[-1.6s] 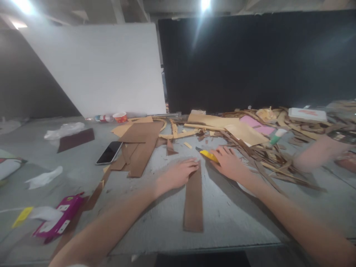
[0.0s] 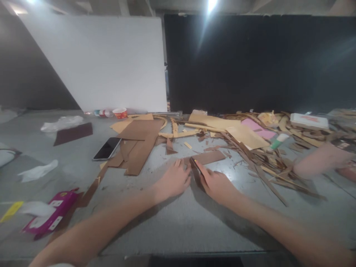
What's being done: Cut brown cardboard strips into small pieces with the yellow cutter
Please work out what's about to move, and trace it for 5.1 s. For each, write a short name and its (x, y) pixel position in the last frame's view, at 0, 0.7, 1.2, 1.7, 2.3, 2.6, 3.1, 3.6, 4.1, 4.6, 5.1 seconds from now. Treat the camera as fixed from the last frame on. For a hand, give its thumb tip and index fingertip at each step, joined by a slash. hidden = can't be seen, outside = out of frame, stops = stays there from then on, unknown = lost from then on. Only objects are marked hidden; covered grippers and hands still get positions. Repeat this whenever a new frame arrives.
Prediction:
yellow utility cutter: (198, 168) (195, 170) (194, 168) (195, 168) (196, 171) (199, 176) (204, 172) (212, 154) (222, 151) stops
brown cardboard strip stack: (201, 159) (201, 159) (201, 160) (202, 159) (201, 160) (202, 159) (201, 159) (198, 165) (195, 171) (195, 175) (204, 176)
left hand: (191, 176)/(191, 167) (185, 171)/(190, 168) (185, 170)/(189, 168) (183, 171)/(190, 167) (182, 174)/(190, 167) (181, 174)/(189, 168) (183, 173)/(188, 169) (188, 166)/(184, 166) (189, 172)/(185, 168) (191, 178)/(186, 171) (198, 177)/(190, 184)
right hand: (202, 176)/(196, 162) (200, 180)/(194, 165) (197, 177)/(192, 162) (197, 174)/(193, 160) (198, 177)/(194, 163) (202, 183)/(195, 168) (207, 178)/(200, 164) (222, 161)/(210, 149) (202, 166)/(200, 162) (199, 178)/(201, 171) (198, 173)/(200, 180)

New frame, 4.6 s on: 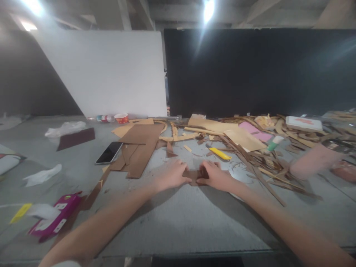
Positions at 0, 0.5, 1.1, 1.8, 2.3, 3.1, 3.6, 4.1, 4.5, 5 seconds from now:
brown cardboard strip stack: (195, 177) (204, 178) (209, 180) (223, 173) (220, 175) (206, 185) (204, 186) (204, 188) (205, 189) (206, 191)
small brown cardboard offcut: hidden hidden (193, 183) (188, 174) (174, 145) hidden hidden hidden hidden hidden
left hand: (191, 180)/(186, 174) (198, 178)/(190, 185) (201, 177)/(194, 187) (193, 168)/(190, 178) (182, 154)/(177, 143) (200, 170)/(195, 179) (198, 170)/(194, 177) (198, 172)/(191, 179) (197, 173)/(192, 179) (198, 175)/(194, 181)
right hand: (199, 180)/(201, 173) (198, 175)/(199, 182) (200, 173)/(198, 180) (207, 164)/(206, 169) (204, 166)/(202, 171) (205, 161)/(204, 165) (206, 162)/(204, 164) (207, 166)/(204, 168) (206, 167)/(206, 170) (212, 157)/(212, 161)

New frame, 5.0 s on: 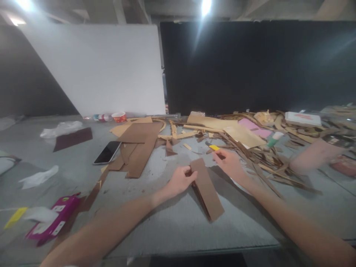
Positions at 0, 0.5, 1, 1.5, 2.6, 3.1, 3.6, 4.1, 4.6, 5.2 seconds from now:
brown cardboard strip stack: (207, 188) (202, 186) (200, 187) (199, 188) (198, 189) (190, 189) (188, 188) (192, 183) (196, 178) (201, 165)
left hand: (198, 173)/(195, 179) (197, 168)/(193, 177) (196, 166)/(192, 173) (197, 167)/(192, 174) (198, 168)/(196, 174) (197, 166)/(197, 174) (197, 166)/(196, 175) (200, 171)/(200, 176) (200, 170)/(198, 179) (195, 166)/(195, 168)
right hand: (213, 154)/(212, 158) (204, 160)/(207, 169) (203, 161)/(205, 170) (203, 164)/(204, 170) (204, 164)/(202, 163) (203, 163)/(204, 169) (203, 165)/(205, 172) (206, 161)/(207, 167) (209, 157)/(209, 161) (217, 148)/(216, 150)

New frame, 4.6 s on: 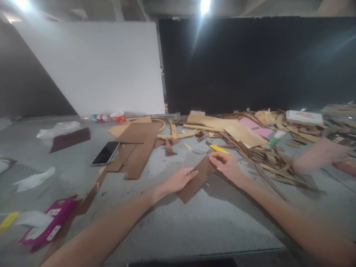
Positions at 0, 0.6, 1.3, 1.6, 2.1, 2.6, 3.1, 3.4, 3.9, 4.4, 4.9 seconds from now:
brown cardboard strip stack: (197, 179) (201, 165) (198, 160) (196, 164) (196, 168) (197, 170) stops
left hand: (201, 171)/(199, 180) (196, 166)/(196, 169) (185, 159)/(184, 161) (185, 163)/(190, 159) (192, 178)/(201, 175) (194, 177)/(202, 174) (189, 177)/(199, 176) (189, 180)/(201, 177) (190, 177)/(200, 176) (190, 175)/(197, 172) (190, 175)/(195, 173)
right hand: (210, 157)/(210, 161) (218, 148)/(217, 151) (215, 152)/(216, 156) (212, 157)/(212, 162) (208, 162)/(209, 166) (205, 174)/(207, 179) (207, 175)/(211, 182) (208, 175)/(210, 182) (207, 176)/(210, 182) (208, 176)/(213, 183) (208, 177)/(215, 184)

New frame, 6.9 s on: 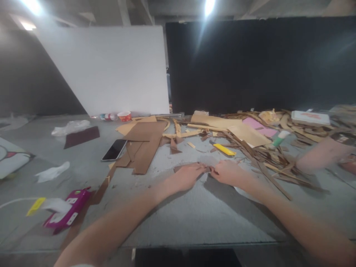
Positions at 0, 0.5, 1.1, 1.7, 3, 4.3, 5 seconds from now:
yellow utility cutter: (224, 150) (224, 150) (224, 150) (224, 150) (224, 150) (211, 157) (202, 161)
brown cardboard strip stack: (198, 166) (199, 166) (200, 164) (210, 181) (199, 160) (203, 155) (203, 155)
left hand: (196, 175)/(210, 172) (195, 175)/(207, 171) (193, 175)/(202, 165) (192, 169)/(203, 168) (201, 183)/(199, 165) (197, 170)/(198, 161) (197, 169)/(199, 162)
right hand: (211, 170)/(217, 175) (218, 159)/(225, 167) (209, 166)/(210, 170) (207, 168)/(202, 162) (209, 164)/(203, 159) (222, 166)/(211, 154) (207, 173)/(202, 160)

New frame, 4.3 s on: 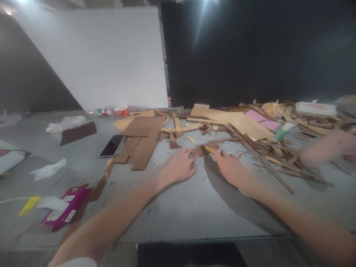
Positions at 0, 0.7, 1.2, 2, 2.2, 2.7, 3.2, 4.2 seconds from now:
yellow utility cutter: (211, 151) (202, 156) (202, 156) (203, 157) (204, 157) (211, 162) (224, 141) (227, 143)
brown cardboard strip stack: (202, 150) (203, 149) (204, 149) (203, 148) (203, 149) (203, 149) (202, 158) (200, 161)
left hand: (196, 165)/(198, 156) (196, 164)/(198, 157) (196, 163)/(200, 158) (193, 162)/(198, 157) (192, 163)/(199, 157) (192, 162)/(198, 158) (190, 159)/(191, 162) (190, 160)/(189, 161)
right hand: (223, 160)/(211, 149) (207, 167)/(202, 155) (210, 165)/(202, 153) (206, 161)/(201, 152) (207, 162)/(201, 152) (214, 166)/(205, 158) (224, 143)/(221, 136) (203, 168)/(208, 155)

